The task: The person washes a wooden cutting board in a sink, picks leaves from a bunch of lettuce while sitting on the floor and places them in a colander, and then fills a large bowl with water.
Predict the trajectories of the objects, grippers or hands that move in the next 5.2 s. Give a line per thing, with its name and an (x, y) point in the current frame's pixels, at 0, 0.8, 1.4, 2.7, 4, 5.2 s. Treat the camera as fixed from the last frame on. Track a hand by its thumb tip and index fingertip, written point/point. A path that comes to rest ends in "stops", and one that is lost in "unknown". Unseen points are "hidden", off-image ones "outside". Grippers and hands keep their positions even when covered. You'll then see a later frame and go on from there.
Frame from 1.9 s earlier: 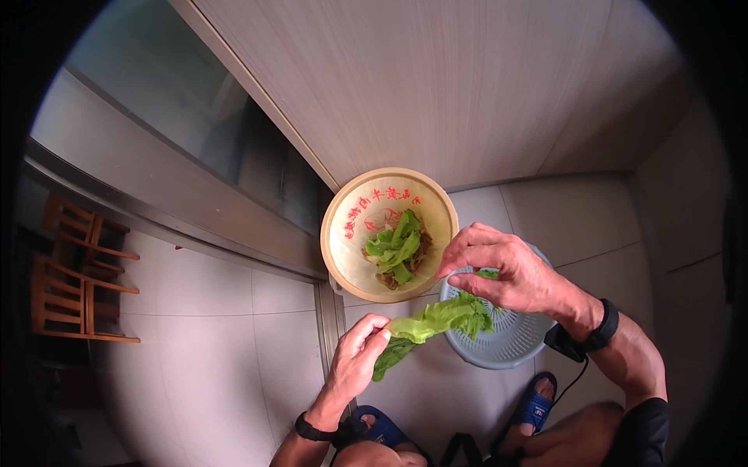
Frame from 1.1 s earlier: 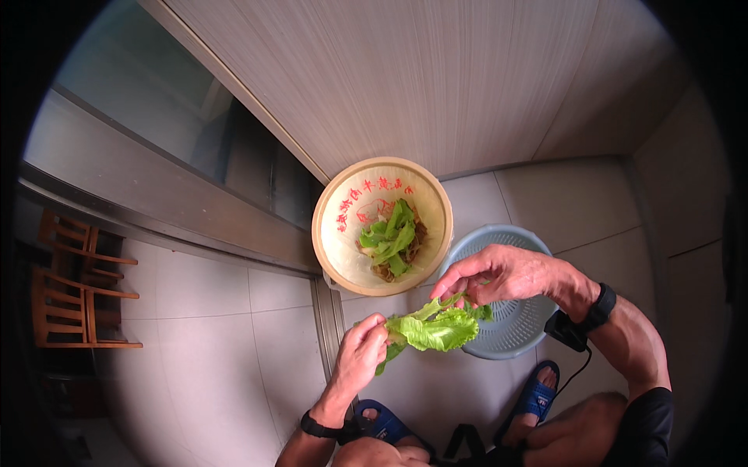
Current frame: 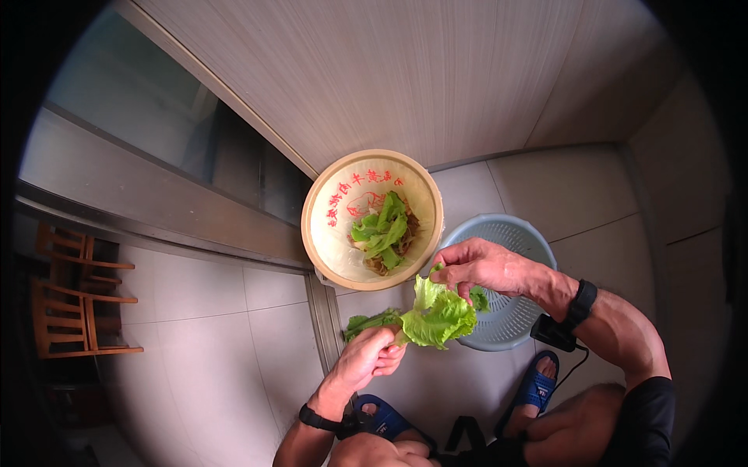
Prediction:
small head of green lettuce: (436, 316) (442, 340) (451, 342) (446, 354) (412, 326) (385, 323)
left hand: (394, 334)/(387, 352) (418, 343)/(408, 347) (411, 340)/(409, 337) (401, 344)/(404, 338) (369, 335)/(375, 335) (367, 329)/(374, 329)
right hand: (435, 276)/(436, 288) (428, 331)/(428, 330) (428, 334)/(430, 324) (427, 342)/(424, 353) (445, 312)/(439, 303) (405, 319)/(403, 297)

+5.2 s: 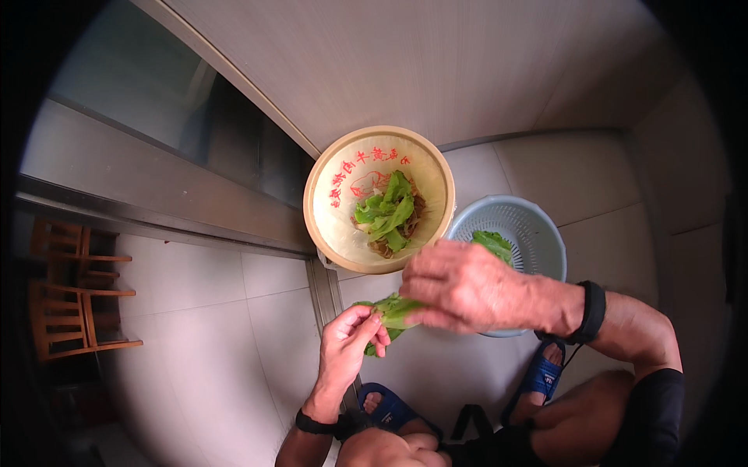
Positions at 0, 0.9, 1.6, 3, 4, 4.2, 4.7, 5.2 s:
small head of green lettuce: (395, 311) (523, 238) hidden hidden hidden hidden hidden hidden
large green lettuce leaf: hidden hidden hidden (358, 348) (393, 191) stops
small head of green lettuce: hidden hidden hidden hidden (378, 311) (380, 307) (389, 347) (398, 357)
left hand: (376, 317)/(383, 317) (359, 272)/(358, 256) (333, 327)/(342, 323) (388, 355)/(392, 332) (398, 305)/(396, 295) (386, 305)/(382, 297) (351, 321)/(351, 303) (356, 320)/(363, 310)
right hand: (418, 307)/(416, 283) (500, 200)/(500, 212) (463, 299)/(451, 298) (426, 349)/(419, 342) (483, 268)/(477, 260) (484, 275)/(482, 267) (412, 324)/(420, 313) (400, 312)/(406, 313)

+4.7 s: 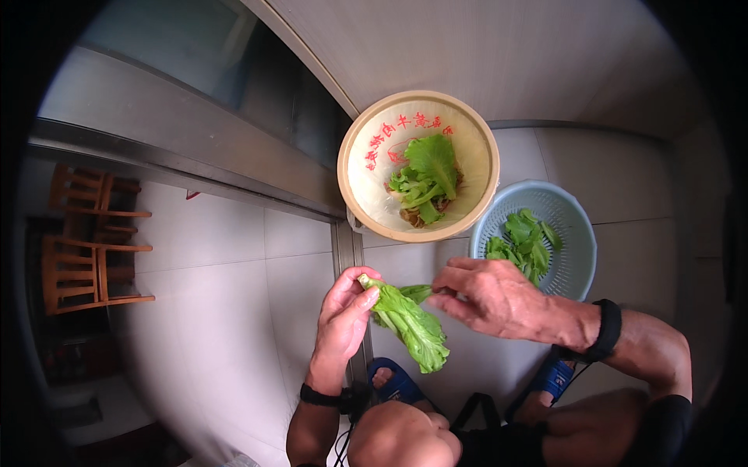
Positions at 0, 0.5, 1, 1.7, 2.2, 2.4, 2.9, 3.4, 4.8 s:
small head of green lettuce: (410, 325) (421, 335) (419, 326) (372, 287) (406, 254) (400, 256) (369, 236) (366, 233) (378, 236)
left hand: (374, 292)/(375, 273) (380, 291)/(387, 281) (370, 282)/(383, 283) (364, 283)/(380, 283) (374, 292)/(398, 290) (388, 306)/(409, 298) (372, 285)/(397, 275) (365, 284)/(394, 272) (389, 288)/(406, 279)
right hand: (441, 303)/(450, 292) (429, 289)/(434, 290) (450, 217)/(443, 199) (436, 265)/(427, 258) (416, 264)/(412, 264) (412, 257)/(412, 266) (427, 269)/(427, 274) (410, 337)/(402, 321) (403, 293)/(414, 271)

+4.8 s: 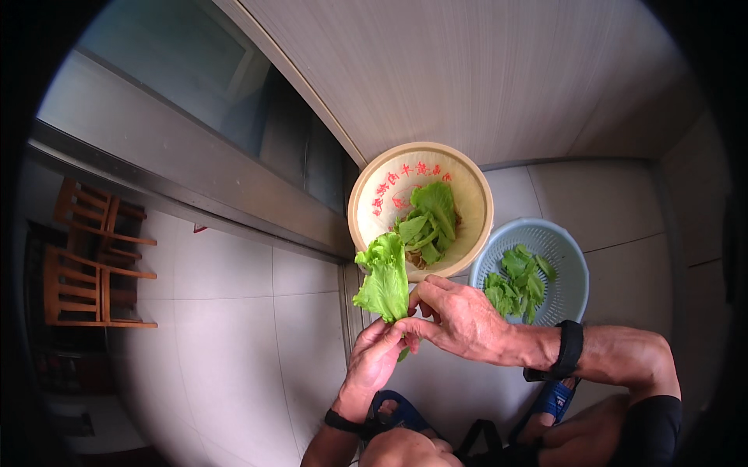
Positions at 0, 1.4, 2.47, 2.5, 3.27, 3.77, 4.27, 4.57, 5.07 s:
small head of green lettuce: (383, 278) (416, 289) (440, 293) (440, 292) (461, 343) (521, 269) hidden hidden hidden
small head of green lettuce: (420, 330) (420, 330) (420, 330) (420, 330) (420, 330) (420, 330) (420, 330) (415, 326) (374, 304)
left hand: (395, 326)/(411, 317) (407, 327)/(414, 318) (443, 332)/(455, 325) (443, 332)/(456, 326) (447, 362)/(453, 350) (379, 252)/(348, 210) (395, 338)/(389, 326) (413, 340)/(409, 323) (397, 338)/(391, 315)
right hand: (409, 330)/(418, 310) (421, 317)/(419, 309) (450, 320)/(445, 316) (451, 321)/(445, 317) (477, 369)/(479, 369) (555, 285)/(553, 281) (543, 282)/(545, 285) (504, 316)/(508, 317) (439, 344)/(431, 340)

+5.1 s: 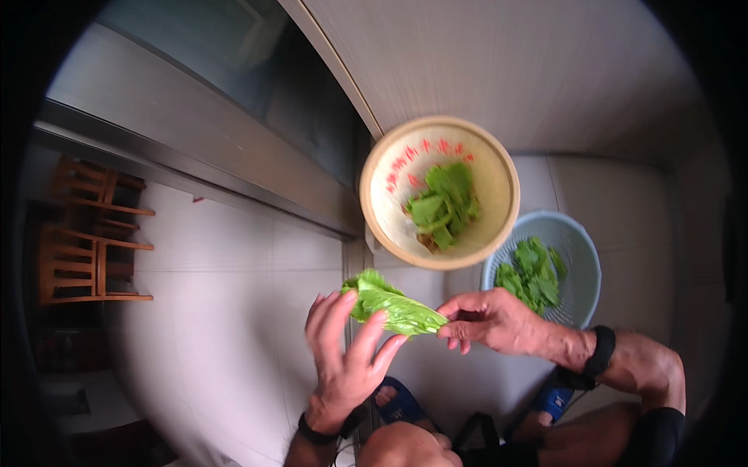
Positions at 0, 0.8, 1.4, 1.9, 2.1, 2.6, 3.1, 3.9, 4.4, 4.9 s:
small head of green lettuce: (392, 306) (283, 309) (355, 270) (400, 283) (437, 331) (448, 339) (454, 316) (431, 271) (433, 269) (386, 269)
left hand: (396, 326)/(392, 303) (368, 299)/(378, 282) (403, 299)/(389, 277) (411, 302)/(397, 285) (376, 297)/(367, 288) (365, 303)/(365, 300) (374, 305)/(369, 297) (376, 304)/(367, 290) (378, 299)/(382, 290) (369, 299)/(374, 282)
right hand: (442, 334)/(432, 329) (425, 280)/(430, 271) (416, 298)/(423, 277) (422, 303)/(419, 283) (439, 270)/(428, 267) (442, 273)/(446, 297) (464, 278)/(438, 260) (481, 269)/(450, 243) (468, 259)/(449, 243) (468, 282)/(458, 280)

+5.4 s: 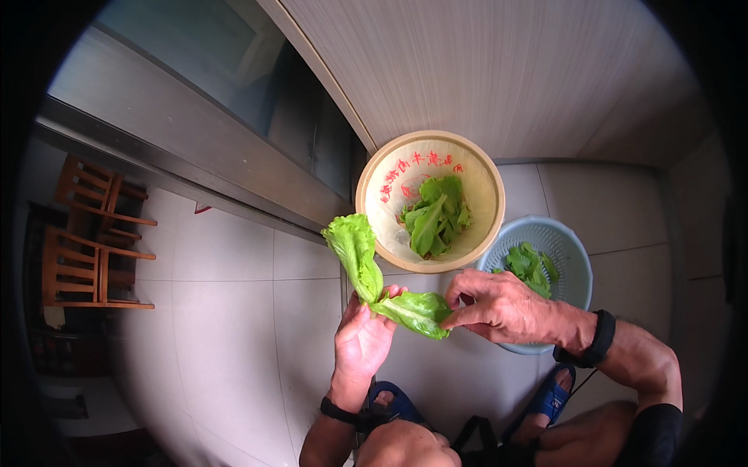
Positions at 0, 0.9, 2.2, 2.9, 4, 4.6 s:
small head of green lettuce: (366, 269) (396, 267) (480, 316) (517, 400) (499, 283) hidden
left hand: (364, 309)/(372, 283) (382, 309)/(390, 300) (442, 327)/(447, 328) (423, 325)/(438, 312) (296, 373)/(302, 369) (313, 232)/(318, 232)
right hand: (472, 327)/(451, 328) (465, 331)/(455, 333) (458, 332)/(461, 320) (510, 437)/(490, 414) (575, 321)/(569, 323) (586, 314)/(570, 328)

